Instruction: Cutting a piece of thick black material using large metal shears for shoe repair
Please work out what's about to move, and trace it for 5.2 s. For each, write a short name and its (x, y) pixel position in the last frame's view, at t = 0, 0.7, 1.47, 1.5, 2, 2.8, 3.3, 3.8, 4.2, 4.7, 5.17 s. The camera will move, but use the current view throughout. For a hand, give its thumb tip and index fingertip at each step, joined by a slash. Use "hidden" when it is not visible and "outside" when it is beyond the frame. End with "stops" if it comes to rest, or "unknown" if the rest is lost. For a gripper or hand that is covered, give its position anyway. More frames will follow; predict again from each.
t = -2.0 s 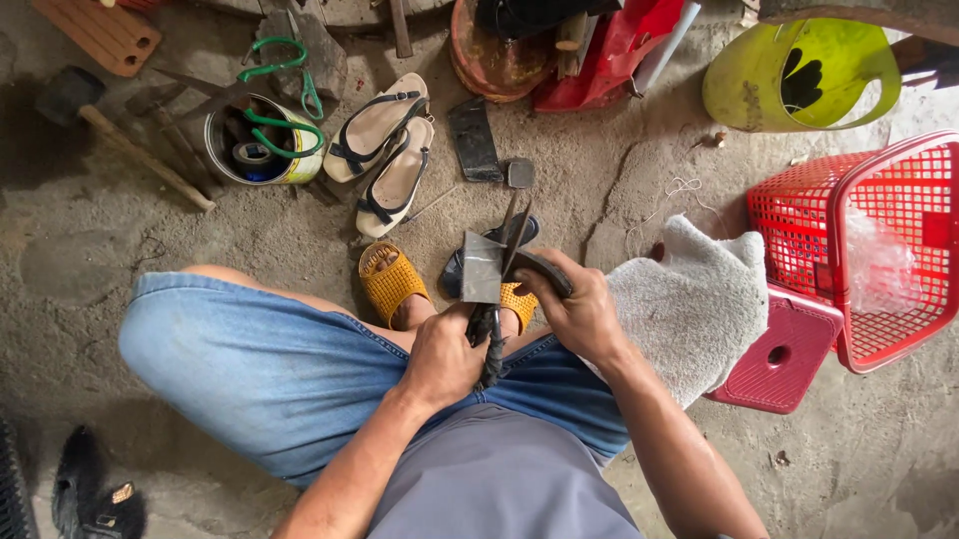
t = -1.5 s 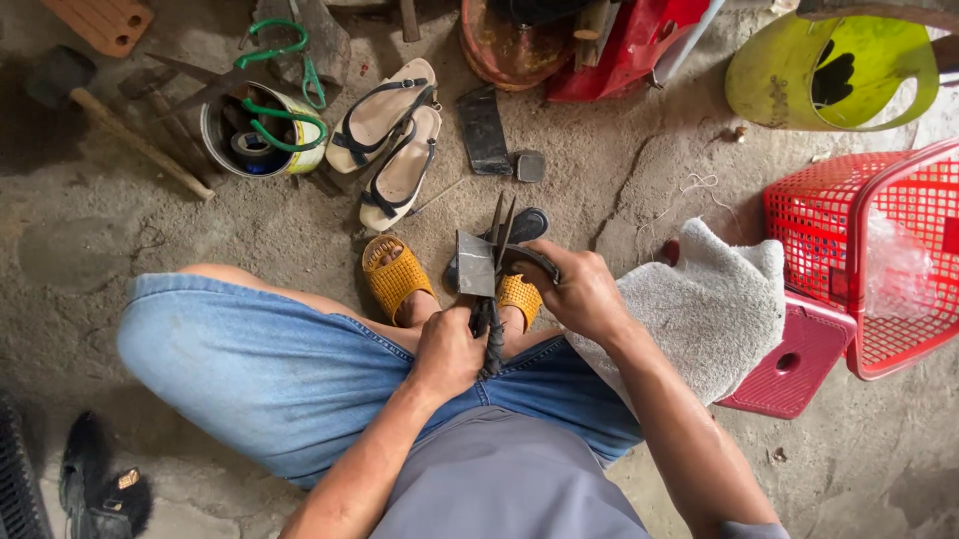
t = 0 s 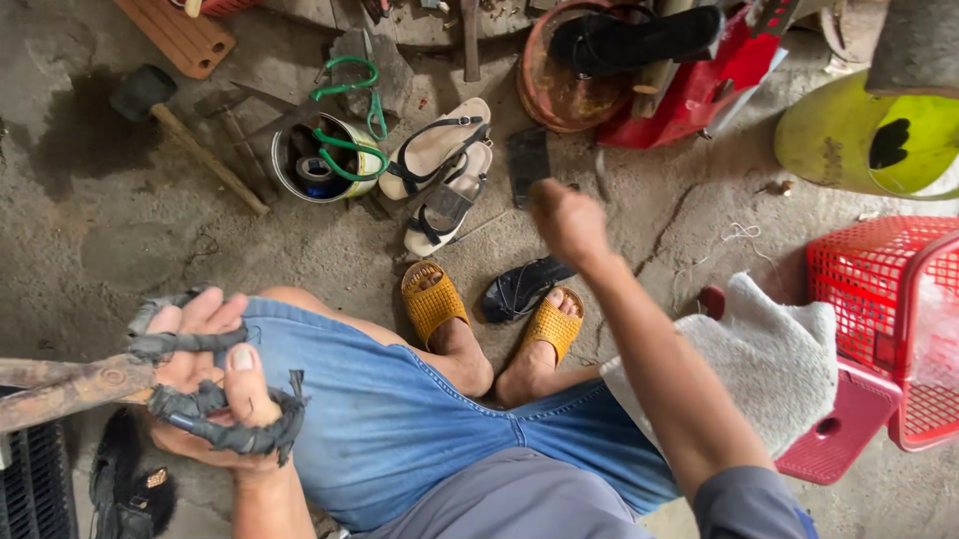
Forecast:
large metal shears with black wrapped handles: (135, 377) (226, 330) (480, 397) (481, 397) (480, 402) (469, 382) (510, 381) (541, 388) (553, 389) (554, 397) (563, 411)
black rubber piece with marked outline: (445, 207) (504, 223) (547, 416) (544, 418) (523, 452) (589, 363) (621, 353) (615, 339) (598, 340) (599, 353) (615, 365)
left hand: (242, 348)/(177, 311) (294, 330)/(255, 298) (510, 443)/(506, 407) (509, 446)/(506, 411) (503, 452)/(506, 420) (483, 433)/(493, 378) (512, 436)/(522, 390) (531, 438)/(533, 377) (542, 438)/(535, 362) (540, 448)/(540, 376) (547, 469)/(546, 384)
right hand: (531, 199)/(531, 192) (516, 237)/(518, 239) (533, 443)/(532, 430) (536, 444)/(535, 428) (550, 467)/(557, 431) (607, 378)/(602, 363) (632, 377)/(635, 363) (618, 357)/(621, 343) (608, 358)/(610, 343) (608, 370)/(612, 361) (620, 384)/(617, 389)

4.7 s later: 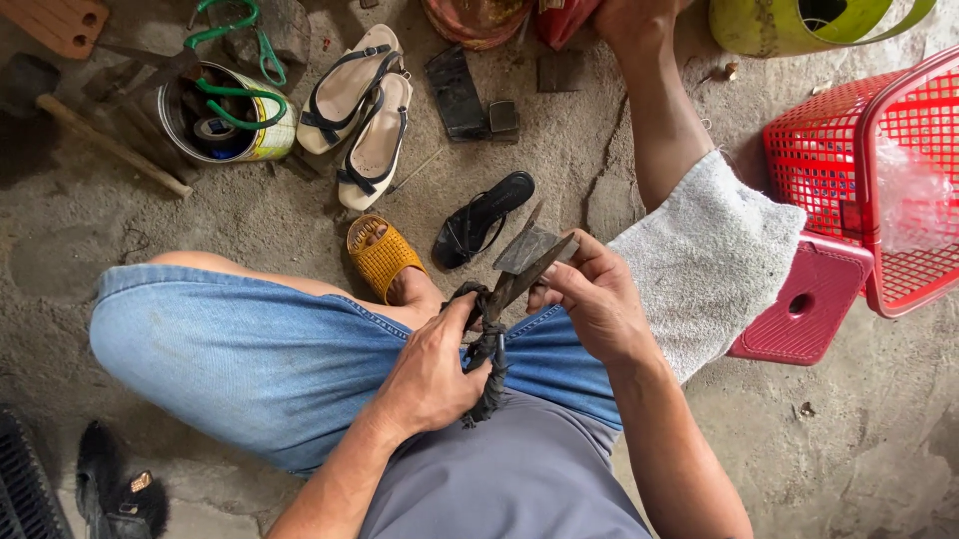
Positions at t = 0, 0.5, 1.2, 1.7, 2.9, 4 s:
large metal shears with black wrapped handles: (496, 307) (504, 317) (506, 322) stops
black rubber piece with marked outline: (532, 252) (547, 258) (546, 265) (545, 268) (554, 275) (554, 272)
left hand: (488, 359)/(479, 290) (495, 377)/(484, 295) (496, 385)/(485, 298) (493, 389)/(490, 300) (492, 374)/(487, 312) (494, 385)/(490, 301)
right hand: (543, 266)/(546, 257) (554, 275)/(553, 282) (555, 288)/(553, 291) (556, 287)/(552, 287) (560, 292)/(552, 293) (562, 293)/(560, 296)

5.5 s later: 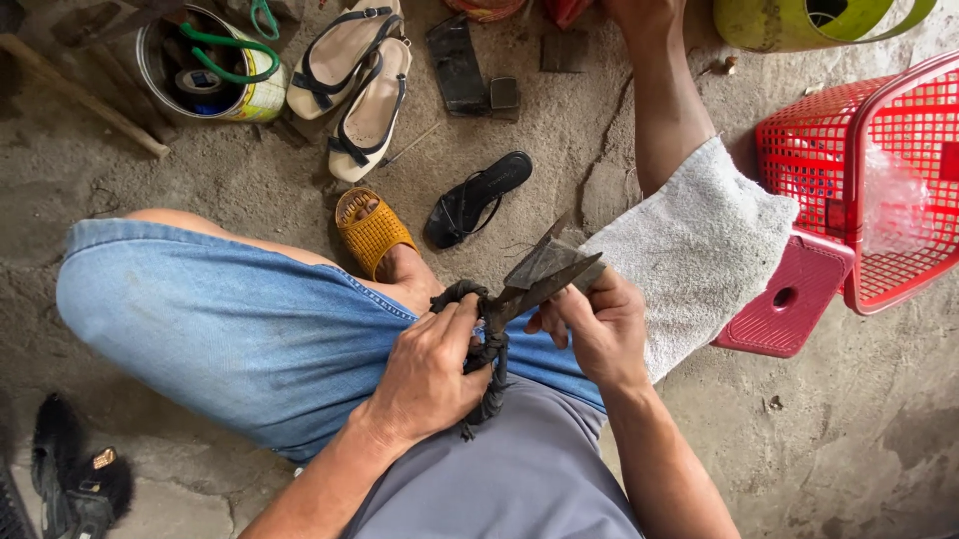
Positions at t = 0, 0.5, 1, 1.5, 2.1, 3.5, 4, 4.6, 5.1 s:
black rubber piece with marked outline: (551, 268) (543, 282) (557, 272) (552, 274) (555, 289) (551, 266) (555, 271) (559, 263) (551, 273)
left hand: (502, 358)/(480, 300) (491, 381)/(481, 298) (506, 365)/(501, 311) (495, 370)/(490, 292) (499, 376)/(491, 301) (490, 368)/(486, 287) (511, 350)/(493, 297) (495, 363)/(493, 287) (490, 362)/(487, 290)
right hand: (557, 284)/(552, 292) (546, 300)/(547, 320) (555, 289)/(548, 300) (553, 294)/(547, 308) (563, 308)/(556, 314) (557, 292)/(548, 296) (559, 285)/(554, 302) (566, 283)/(562, 294) (556, 292)/(549, 303)

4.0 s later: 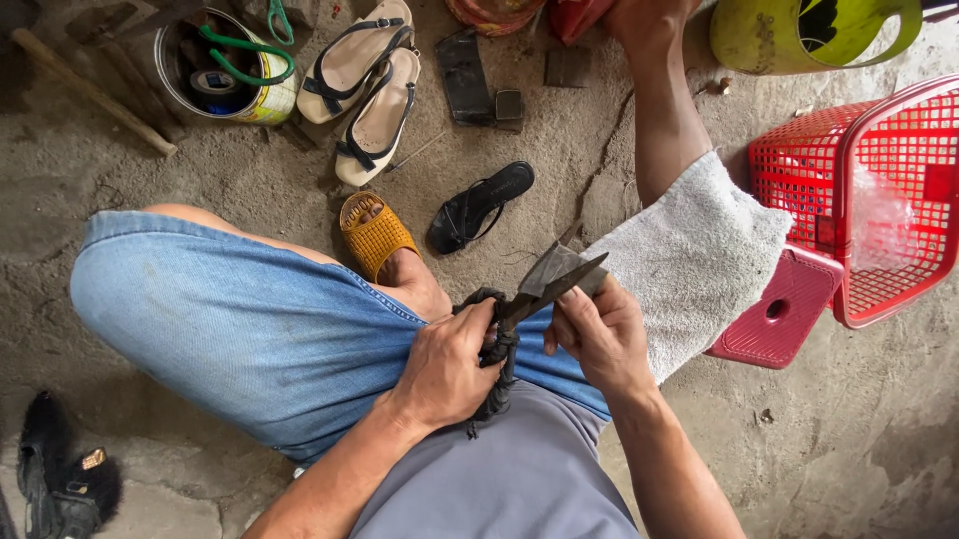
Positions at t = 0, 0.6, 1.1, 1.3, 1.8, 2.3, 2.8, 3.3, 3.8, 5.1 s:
large metal shears with black wrapped handles: (508, 316) (513, 310) (508, 314) (508, 315) (507, 320) (509, 319) (432, 282) (434, 258) (485, 307) (502, 305)
black rubber piece with marked outline: (560, 274) (564, 267) (556, 277) (556, 280) (558, 291) (556, 283) (578, 254) (517, 291) (577, 276) (585, 275)
left hand: (514, 353)/(497, 300) (499, 365)/(498, 290) (493, 364)/(492, 293) (494, 369)/(491, 293) (503, 359)/(494, 295) (501, 367)/(500, 299) (471, 320)/(467, 289) (482, 298)/(468, 263) (478, 350)/(483, 308) (480, 340)/(484, 301)
right hand: (564, 288)/(560, 305) (570, 286)/(566, 298) (560, 296)/(554, 307) (557, 304)/(551, 318) (559, 312)/(554, 329) (561, 303)/(554, 316) (596, 264)/(577, 278) (509, 326)/(547, 241) (557, 307)/(590, 243) (612, 292)/(609, 246)

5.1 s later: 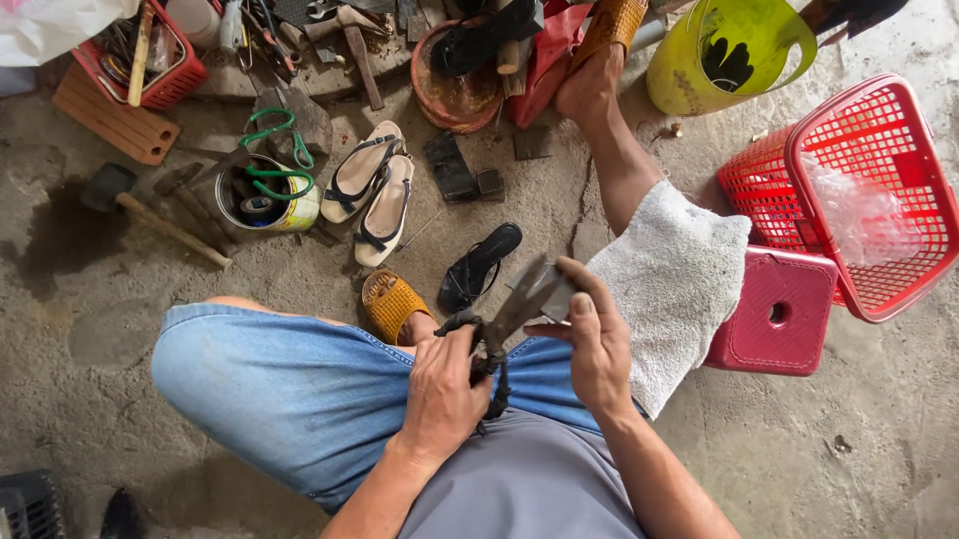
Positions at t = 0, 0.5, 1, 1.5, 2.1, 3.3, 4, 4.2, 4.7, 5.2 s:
large metal shears with black wrapped handles: (493, 335) (462, 351) (490, 358) (497, 355) (501, 356) (508, 346) (510, 347) (505, 349) (508, 352) (453, 336)
black rubber piece with marked outline: (547, 292) (562, 286) (538, 301) (530, 313) (534, 315) (536, 306) (543, 301) (536, 318) (540, 312) (546, 292)
left hand: (480, 370)/(475, 333) (460, 397)/(463, 351) (486, 411)/(472, 346) (496, 409)/(480, 344) (504, 402)/(489, 344) (519, 380)/(505, 348) (510, 379)/(502, 362) (514, 385)/(496, 330) (510, 374)/(504, 360) (479, 364)/(479, 338)
right hand: (569, 301)/(564, 266) (566, 298)/(584, 279) (550, 309)/(553, 306) (540, 327)/(542, 316) (540, 332)/(535, 337) (538, 319)/(532, 329) (545, 311)/(543, 320) (542, 331)/(535, 337) (542, 324)/(539, 332) (559, 295)/(544, 308)

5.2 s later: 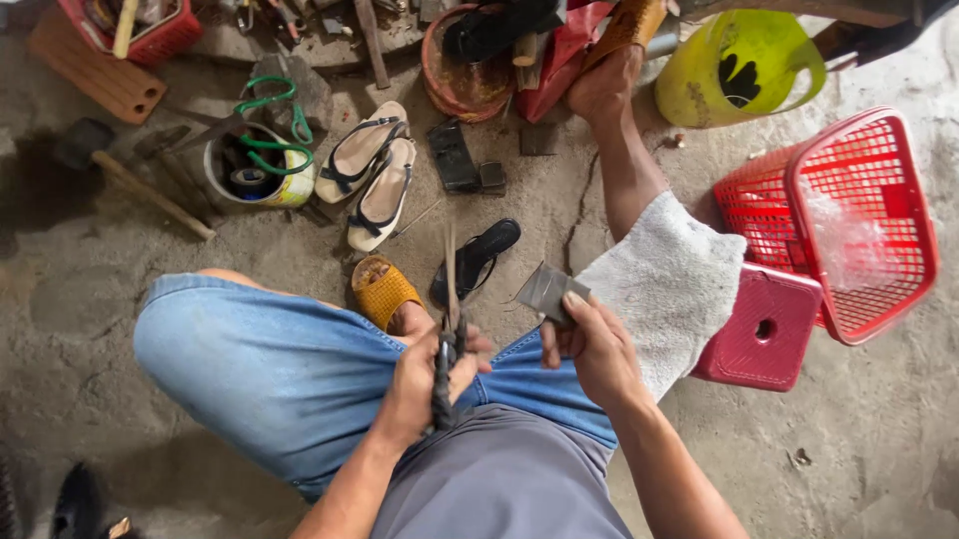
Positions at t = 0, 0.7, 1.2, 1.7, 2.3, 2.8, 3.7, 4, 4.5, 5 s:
large metal shears with black wrapped handles: (451, 329) (431, 295) (438, 305) (469, 328) (484, 355) (496, 352) (498, 363) (498, 363) (495, 361) (503, 349)
black rubber piece with marked outline: (551, 293) (497, 300) (502, 333) (546, 305) (558, 292) (541, 308) (541, 328) (542, 329) (534, 334) (544, 320)
left hand: (477, 361)/(477, 334) (478, 319)/(469, 304) (483, 337)/(469, 310) (505, 367)/(493, 339) (481, 403)/(475, 343) (492, 402)/(483, 334) (492, 405)/(490, 341) (489, 399)/(491, 345) (495, 400)/(489, 336) (499, 381)/(497, 335)
right hand: (565, 297)/(547, 309) (507, 334)/(504, 310) (528, 336)/(518, 325) (555, 312)/(554, 302) (567, 301)/(566, 303) (555, 318)/(548, 318) (555, 341)/(550, 341) (550, 342)/(549, 343) (546, 342)/(542, 337) (547, 335)/(548, 333)

